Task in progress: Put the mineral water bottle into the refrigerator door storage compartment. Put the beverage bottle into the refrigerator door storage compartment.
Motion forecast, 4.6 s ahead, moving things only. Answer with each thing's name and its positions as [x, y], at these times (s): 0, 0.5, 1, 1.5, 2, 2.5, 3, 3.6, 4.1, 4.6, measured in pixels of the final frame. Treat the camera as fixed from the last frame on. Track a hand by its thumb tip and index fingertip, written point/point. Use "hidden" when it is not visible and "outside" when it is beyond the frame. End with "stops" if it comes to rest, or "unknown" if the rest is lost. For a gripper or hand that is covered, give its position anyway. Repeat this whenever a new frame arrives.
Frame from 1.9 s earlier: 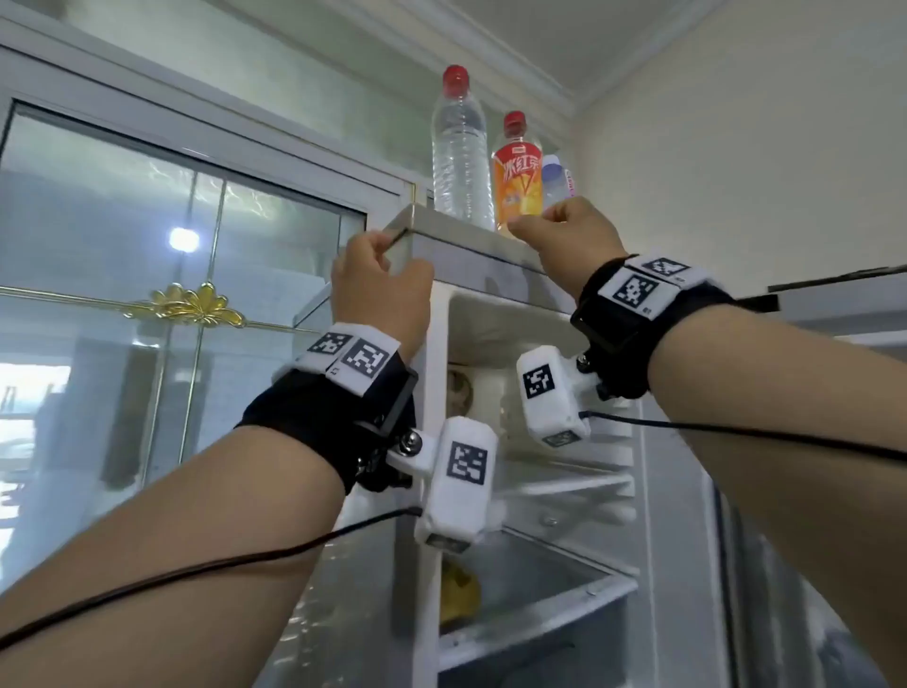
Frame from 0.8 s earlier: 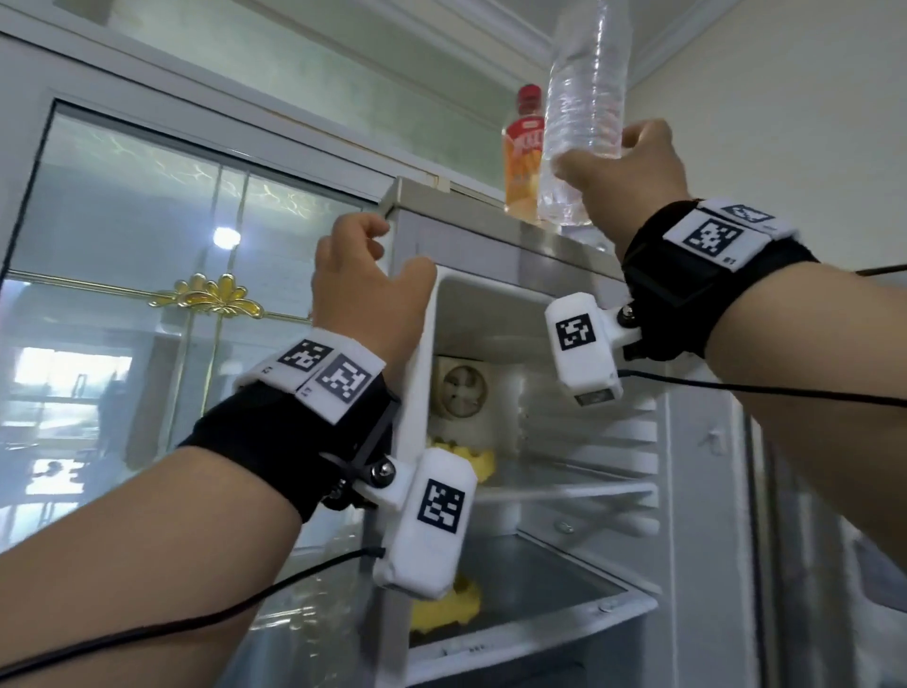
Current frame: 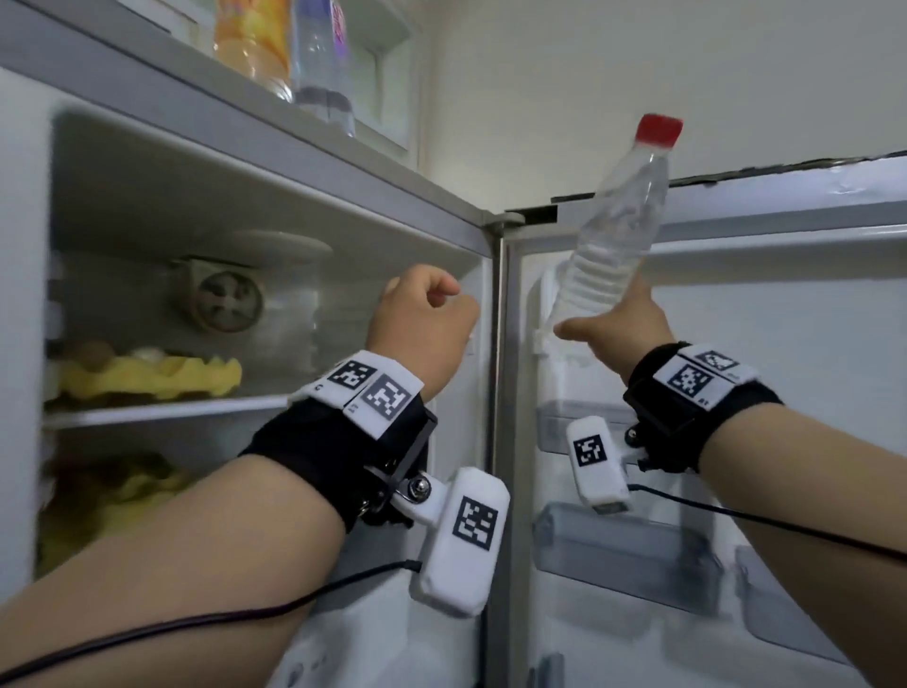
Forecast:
clear water bottle with red cap: [612, 234] [576, 353] stops
iced tea bottle with orange-red label: [252, 28] [252, 28] [252, 28] [252, 28] [252, 28] outside outside [476, 47] [693, 265] [627, 348]
left hand: [470, 297]/[463, 287] [507, 363]/[501, 356] [502, 369]/[495, 364] [461, 342]/[454, 339] [241, 168]/[233, 152] [157, 120]/[154, 113] [157, 132]/[165, 139] [388, 191]/[384, 207] [590, 325]/[592, 335] [566, 352]/[568, 362]
right hand: [554, 323]/[606, 284] [550, 400]/[592, 379] [551, 389]/[599, 376] [513, 268]/[554, 258] [290, 42]/[354, 70] [190, 39]/[260, 18] [206, 52]/outside [437, 125]/[503, 83] [648, 336]/[704, 288] [608, 394]/[647, 356]

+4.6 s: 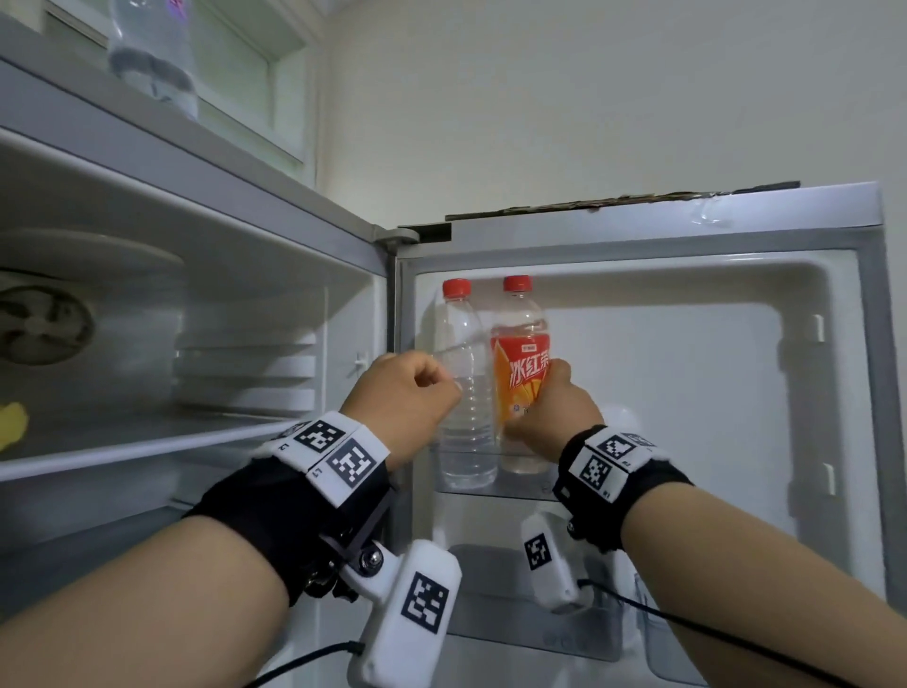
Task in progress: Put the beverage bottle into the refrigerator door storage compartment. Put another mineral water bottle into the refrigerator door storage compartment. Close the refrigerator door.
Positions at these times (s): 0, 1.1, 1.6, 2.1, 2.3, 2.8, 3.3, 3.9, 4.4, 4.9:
iced tea bottle with orange-red label: [522, 373] hidden hidden hidden hidden [525, 392] stops
bluish water bottle with white cap: [152, 40] [152, 40] [134, 7] [245, 8] [329, 101] [586, 344] [579, 404] [594, 411] stops
refrigerator door with shelves: [645, 532] [645, 532] [645, 532] [645, 532] [645, 532] [645, 532] [645, 532] [645, 532] [645, 532] [683, 524]
left hand: [454, 380]/[457, 392] outside outside [24, 147]/[35, 164] [196, 219]/[199, 230] [430, 373]/[432, 384] [453, 422]/[453, 430] [500, 443]/[501, 448] [627, 489]/[617, 473] [662, 515]/[659, 503]
right hand: [504, 422]/[541, 380] [177, 82]/[239, 95] [91, 52]/[194, 81] [241, 83]/[291, 89] [329, 173]/[374, 169] [556, 404]/[597, 370] [546, 417]/[601, 386] [666, 428]/[693, 411] [881, 484]/outside outside/[903, 524]

